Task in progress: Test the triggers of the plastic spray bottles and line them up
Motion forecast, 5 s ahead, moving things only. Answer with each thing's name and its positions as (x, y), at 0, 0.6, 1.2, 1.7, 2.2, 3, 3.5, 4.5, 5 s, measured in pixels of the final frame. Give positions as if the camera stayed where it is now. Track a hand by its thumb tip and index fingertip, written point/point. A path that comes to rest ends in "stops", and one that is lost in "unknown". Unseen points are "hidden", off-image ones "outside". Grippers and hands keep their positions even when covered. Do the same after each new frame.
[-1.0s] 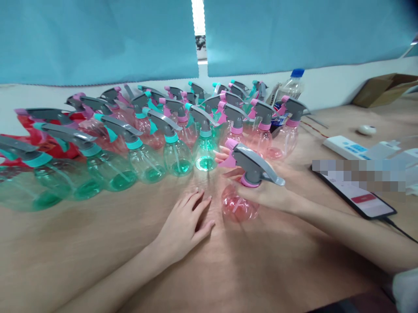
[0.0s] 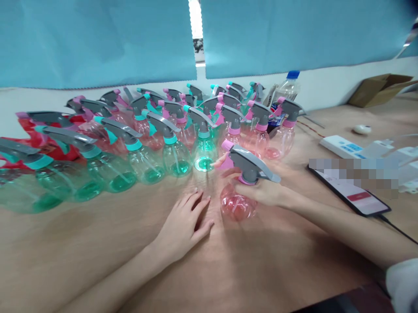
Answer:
pink spray bottle: (240, 190) (238, 190) (241, 188) (248, 183) (356, 127) (308, 127) (326, 124) hidden hidden
green spray bottle: (26, 187) (26, 187) (26, 187) (26, 187) hidden hidden hidden hidden outside
left hand: (211, 220)/(210, 200) (212, 221)/(210, 200) (211, 218)/(210, 200) (226, 209)/(225, 195) (269, 191)/(269, 179) (282, 186)/(285, 174) (253, 185)/(258, 177) unknown
right hand: (234, 184)/(221, 169) (231, 183)/(223, 177) (225, 200)/(223, 170) (235, 206)/(246, 172) (331, 145)/(340, 124) (296, 138)/(303, 119) (300, 155)/(305, 146) (39, 241)/(34, 229) (38, 252)/(33, 244)

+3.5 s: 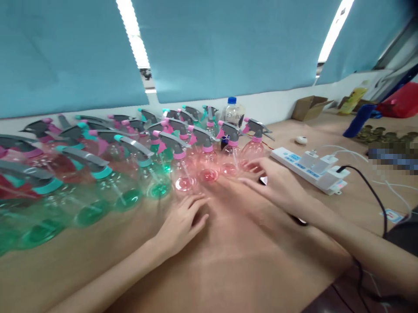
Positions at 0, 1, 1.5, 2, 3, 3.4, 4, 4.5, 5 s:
pink spray bottle: (253, 151) hidden hidden hidden (243, 159) stops
green spray bottle: hidden hidden outside hidden (135, 264) (132, 257) (137, 248) (127, 247) (123, 247)
right hand: (241, 180)/(246, 169) outside outside outside (167, 229)/(146, 206) (167, 222)/(150, 201) (168, 222)/(154, 199) (166, 221)/(159, 207) (172, 219)/(159, 211)

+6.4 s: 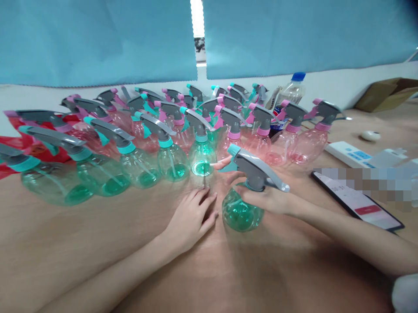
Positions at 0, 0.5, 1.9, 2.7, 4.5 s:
right hand: (237, 190)/(223, 188) (240, 191)/(223, 176) (238, 190)/(218, 164) (235, 182)/(225, 170) unknown

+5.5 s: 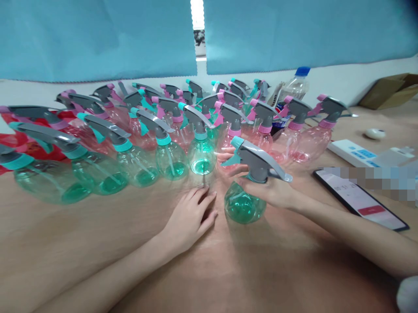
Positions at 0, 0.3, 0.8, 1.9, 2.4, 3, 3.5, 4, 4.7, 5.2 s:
right hand: (238, 182)/(221, 166) (241, 183)/(224, 167) (242, 183)/(234, 175) unknown

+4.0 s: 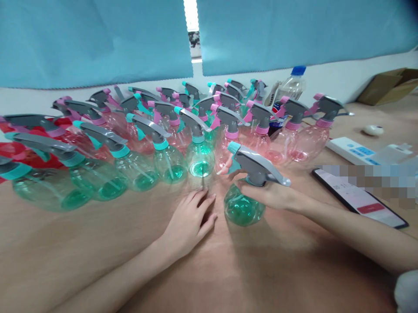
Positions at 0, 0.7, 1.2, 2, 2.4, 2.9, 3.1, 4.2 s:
green spray bottle: (247, 193) (247, 193) (247, 192) (230, 200) (163, 223) (40, 248) (20, 232) hidden
green spray bottle: (44, 185) (44, 185) (44, 185) (44, 185) (44, 185) (44, 185) (44, 185) (46, 198)
left hand: (214, 214)/(215, 199) (214, 214)/(216, 198) (214, 214)/(216, 198) (223, 232)/(212, 190) (165, 246)/(145, 210) outside outside unknown
right hand: (239, 184)/(227, 173) (240, 186)/(222, 172) (239, 185)/(216, 163) (212, 189)/(206, 163) (75, 256)/(94, 210) outside outside outside/(14, 180)

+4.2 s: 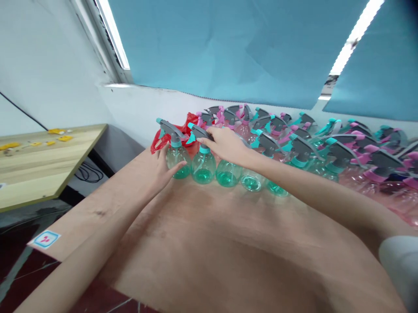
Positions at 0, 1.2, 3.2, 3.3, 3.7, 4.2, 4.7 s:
green spray bottle: (204, 161) (336, 235) (388, 229) (384, 228) (396, 231) stops
right hand: (199, 139)/(207, 144) (361, 240)/(350, 209) (402, 219)/(395, 198) (397, 219)/(388, 198) (408, 222)/(393, 194) (405, 222)/(395, 190) (403, 221)/(390, 189)

